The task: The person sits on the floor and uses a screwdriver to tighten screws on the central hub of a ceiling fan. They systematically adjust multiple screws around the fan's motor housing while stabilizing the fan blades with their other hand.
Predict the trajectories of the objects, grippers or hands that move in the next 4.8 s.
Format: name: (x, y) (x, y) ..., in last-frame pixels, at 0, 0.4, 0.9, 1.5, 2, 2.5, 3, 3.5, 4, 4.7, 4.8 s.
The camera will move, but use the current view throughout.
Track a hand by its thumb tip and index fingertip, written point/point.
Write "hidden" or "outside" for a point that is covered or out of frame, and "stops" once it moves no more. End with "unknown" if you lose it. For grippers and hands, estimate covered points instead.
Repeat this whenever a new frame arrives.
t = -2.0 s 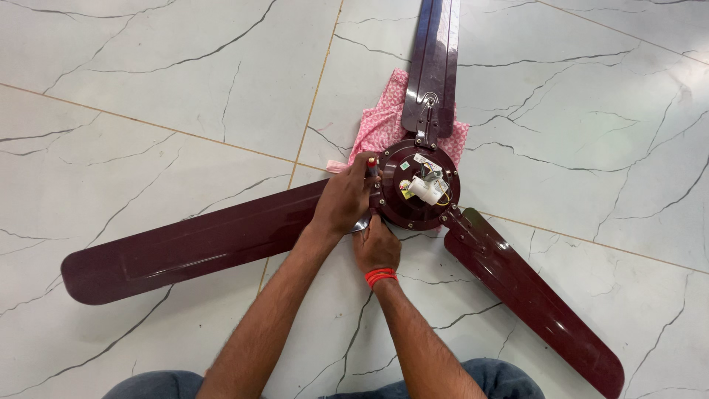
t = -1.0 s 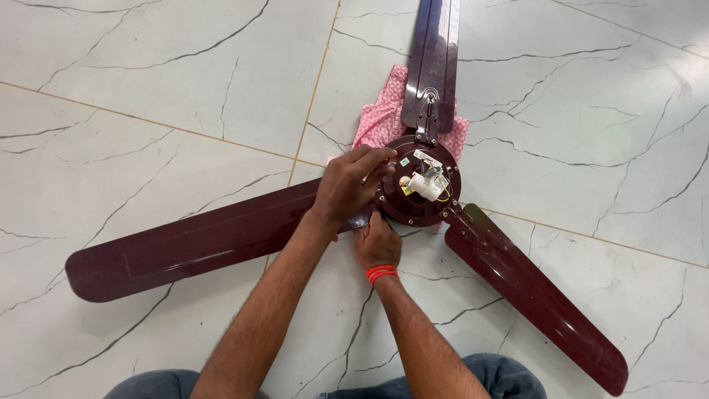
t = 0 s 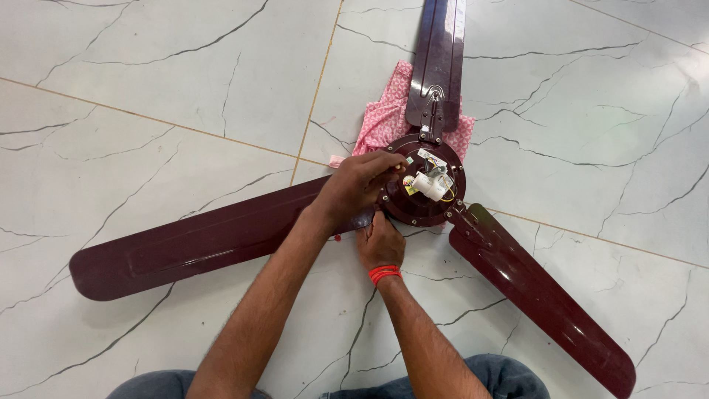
clear screwdriver with red cap: (392, 175) (393, 170) (379, 198) (373, 201) (390, 190) (380, 195) (388, 197) (396, 198) (392, 196) (399, 206) (400, 207)
left hand: (397, 178)/(405, 163) (393, 177)/(403, 154) (385, 204)/(383, 188) (380, 208)/(377, 190) (395, 209)/(395, 183) (382, 195)/(385, 178) (389, 198)/(412, 183) (405, 211)/(407, 193) (394, 206)/(395, 188) (418, 217)/(423, 202) (416, 218)/(415, 200)
right hand: (358, 223)/(373, 227) (359, 222)/(371, 221) (362, 231)/(376, 210) (363, 232)/(372, 224) (360, 235)/(370, 222) (358, 233)/(371, 233) (361, 234)/(370, 235) (360, 236)/(369, 230) (362, 236)/(370, 227) (360, 237)/(371, 231) (359, 238)/(370, 233)

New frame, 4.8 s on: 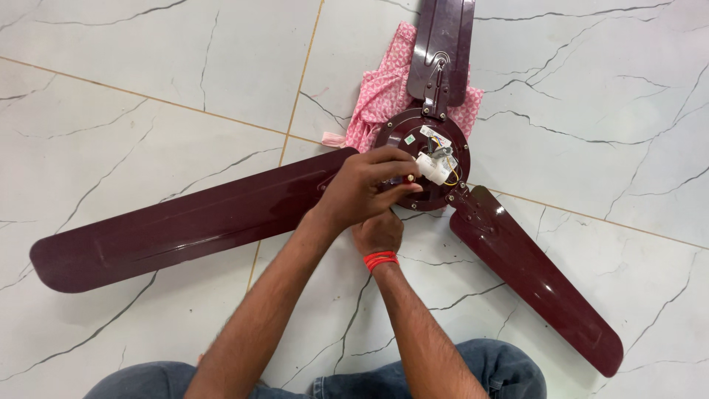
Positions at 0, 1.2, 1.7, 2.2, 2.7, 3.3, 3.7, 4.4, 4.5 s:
clear screwdriver with red cap: (401, 182) hidden (389, 185) (384, 182) (394, 183) (362, 159) (380, 177) (413, 200) (422, 188)
left hand: (418, 194)/(418, 174) (386, 179)/(411, 155) (388, 184)/(392, 169) (386, 184)/(390, 176) (385, 189)/(397, 178) (380, 168)/(376, 141) (375, 196)/(377, 177) (388, 221)/(393, 176) (371, 217)/(371, 156)
right hand: (355, 209)/(366, 204) (353, 209)/(365, 198) (353, 207)/(365, 196) (354, 208)/(366, 198) (351, 210)/(367, 204) (359, 205)/(369, 195) (372, 202)/(377, 196) (415, 205)/(416, 200) (423, 197)/(427, 191)

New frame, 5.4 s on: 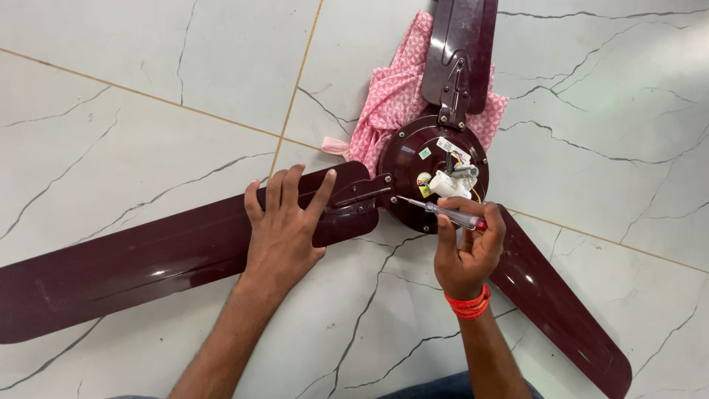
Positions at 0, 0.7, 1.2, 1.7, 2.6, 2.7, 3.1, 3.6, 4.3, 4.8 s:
clear screwdriver with red cap: (443, 212) (432, 209) (431, 209) (427, 208) hidden hidden hidden (394, 203) (411, 214) (464, 213)
left hand: (321, 251)/(332, 175) (320, 246)/(336, 176) (319, 245)/(335, 178) (321, 243)/(342, 181) (325, 244)/(349, 191) (322, 242)/(348, 191) (318, 240)/(347, 191) (318, 239)/(349, 191) (329, 231)/(353, 185) (391, 238)/(393, 198)
right hand: (441, 219)/(484, 198) (427, 212)/(457, 194) (427, 212)/(456, 195) (420, 213)/(453, 191) (417, 209)/(426, 209) (416, 211)/(425, 212) (400, 202)/(425, 207) (403, 212)/(420, 214) (406, 220)/(419, 221) (462, 217)/(463, 211)

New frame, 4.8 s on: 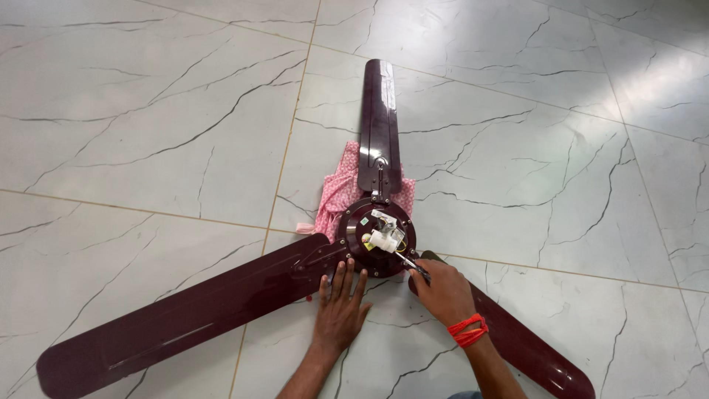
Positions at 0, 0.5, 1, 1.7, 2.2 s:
clear screwdriver with red cap: (414, 266) (423, 252) (430, 250) (439, 242) (438, 245)
right hand: (413, 269)/(415, 266) (421, 253)/(421, 248) (431, 255)/(430, 249) (441, 242)/(448, 228) (440, 248)/(449, 226)

